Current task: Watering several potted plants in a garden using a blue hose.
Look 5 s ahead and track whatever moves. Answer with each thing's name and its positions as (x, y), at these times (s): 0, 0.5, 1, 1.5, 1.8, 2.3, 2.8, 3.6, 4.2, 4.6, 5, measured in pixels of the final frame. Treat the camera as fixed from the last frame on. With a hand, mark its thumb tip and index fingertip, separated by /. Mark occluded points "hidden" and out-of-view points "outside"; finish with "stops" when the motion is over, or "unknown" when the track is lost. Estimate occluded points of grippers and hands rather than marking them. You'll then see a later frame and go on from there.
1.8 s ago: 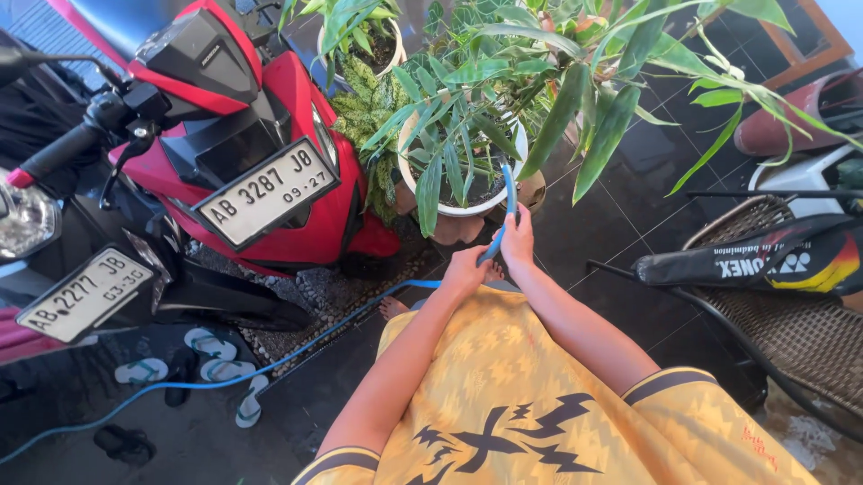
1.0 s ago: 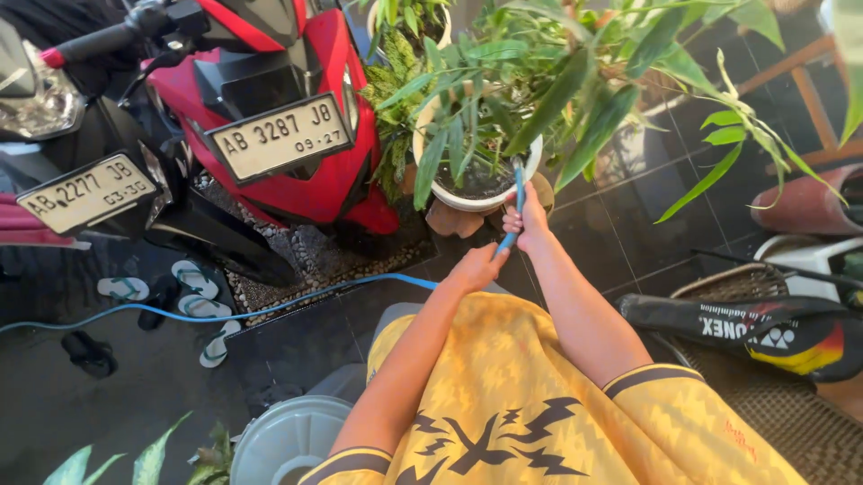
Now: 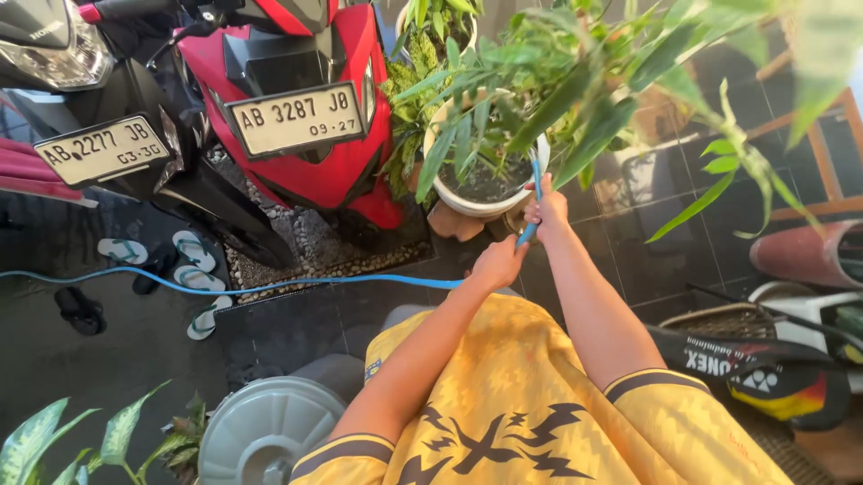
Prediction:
blue garden hose: (526, 234) (523, 222) (520, 239) (505, 259) (486, 251) (510, 250) (515, 250) (504, 255) stops
left hand: (527, 244)/(516, 247) (525, 228)/(514, 236) (519, 246)/(509, 252) (506, 267)/(496, 275) (486, 260)/(479, 267) (508, 258)/(499, 265) (513, 257)/(505, 261) (506, 261)/(498, 260) (505, 263)/(496, 263) stops
right hand: (548, 173)/(527, 188) (533, 159)/(518, 180) (536, 181)/(519, 197) (509, 205)/(497, 224) (483, 196)/(472, 215) (531, 193)/(516, 209) (539, 194)/(524, 209) (506, 195)/(497, 217) (513, 199)/(504, 220) stops

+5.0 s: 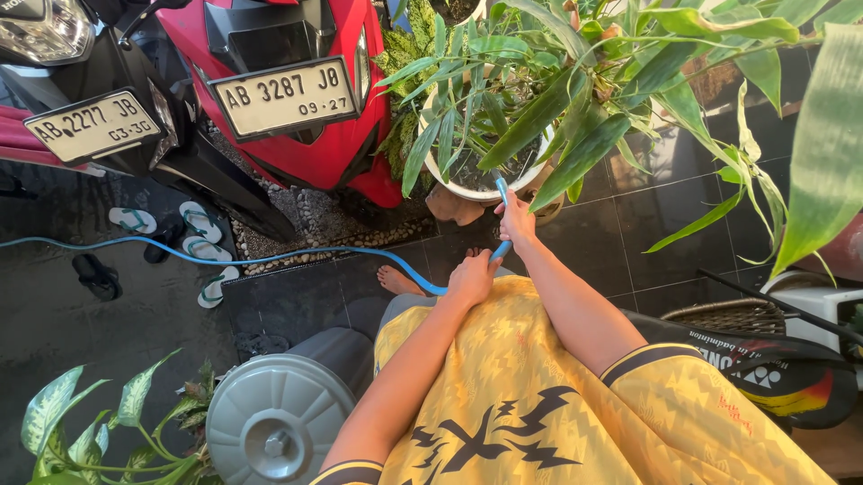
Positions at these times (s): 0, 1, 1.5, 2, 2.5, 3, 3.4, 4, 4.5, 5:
blue garden hose: (502, 251) (497, 245) (493, 245) (471, 243) (459, 233) (410, 160) (409, 128) (432, 83) stops
left hand: (499, 259)/(490, 261) (494, 254)/(487, 253) (488, 254)/(482, 257) (455, 249)/(450, 252) (435, 230)/(432, 237) (398, 157)/(395, 166) (396, 118)/(397, 132) (415, 73)/(421, 65) stops
right hand: (512, 188)/(500, 211) (525, 185)/(513, 203) (522, 188)/(512, 203) (516, 194)/(506, 208) (515, 202)/(502, 213) (442, 119)/(433, 121) (443, 86)/(434, 89) (434, 45)/(436, 58) (429, 44)/(433, 52) (427, 48)/(431, 56)

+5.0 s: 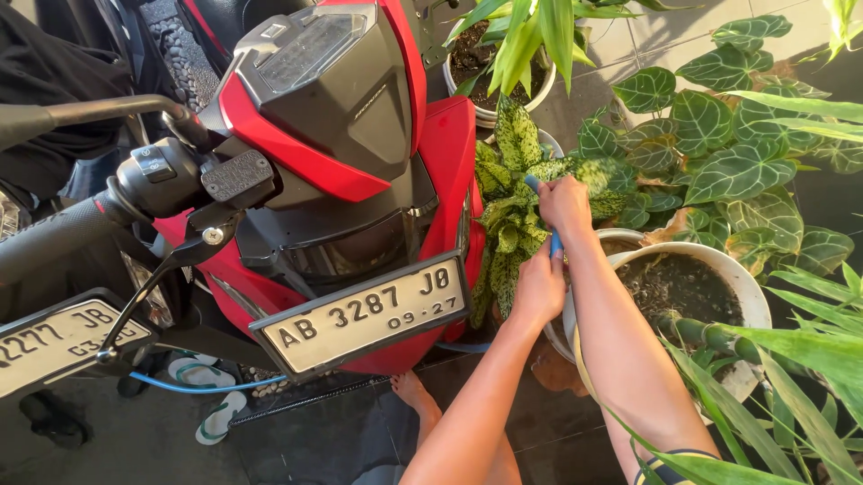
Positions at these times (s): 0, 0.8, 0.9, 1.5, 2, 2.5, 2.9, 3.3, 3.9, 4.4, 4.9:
blue garden hose: (556, 245) (542, 252) (541, 252) (540, 254) (536, 252) (553, 259) (548, 261) (546, 270) (542, 272) (541, 276) (538, 279)
left hand: (560, 250)/(557, 235) (552, 252)/(554, 246) (550, 258)/(547, 245) (548, 258)/(549, 243) (545, 254)/(546, 242) (558, 267)/(557, 267) (553, 269)/(551, 259) (548, 280)/(550, 270) (547, 284)/(551, 269) (545, 288)/(548, 274) (544, 292)/(545, 277)

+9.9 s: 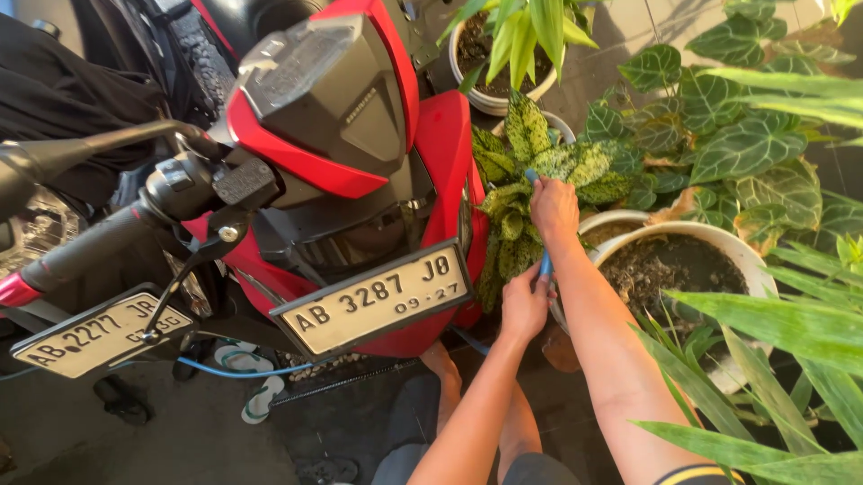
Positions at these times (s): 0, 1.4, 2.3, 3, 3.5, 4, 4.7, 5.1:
blue garden hose: (545, 265) (546, 265) (581, 183) (577, 179) (568, 166) (549, 143) (559, 160) (564, 165)
left hand: (543, 276)/(549, 264) (543, 277)/(549, 259) (576, 200)/(579, 185) (570, 207)/(572, 216) (553, 223)/(544, 195) (550, 158)/(536, 139) (543, 205)/(538, 180) (547, 208)/(542, 178)
right hand: (538, 179)/(539, 178) (547, 180)/(546, 179) (592, 95)/(592, 84) (593, 83)/(592, 77) (580, 66)/(576, 66) (549, 115)/(547, 113) (574, 98)/(572, 85) (588, 104)/(587, 93)

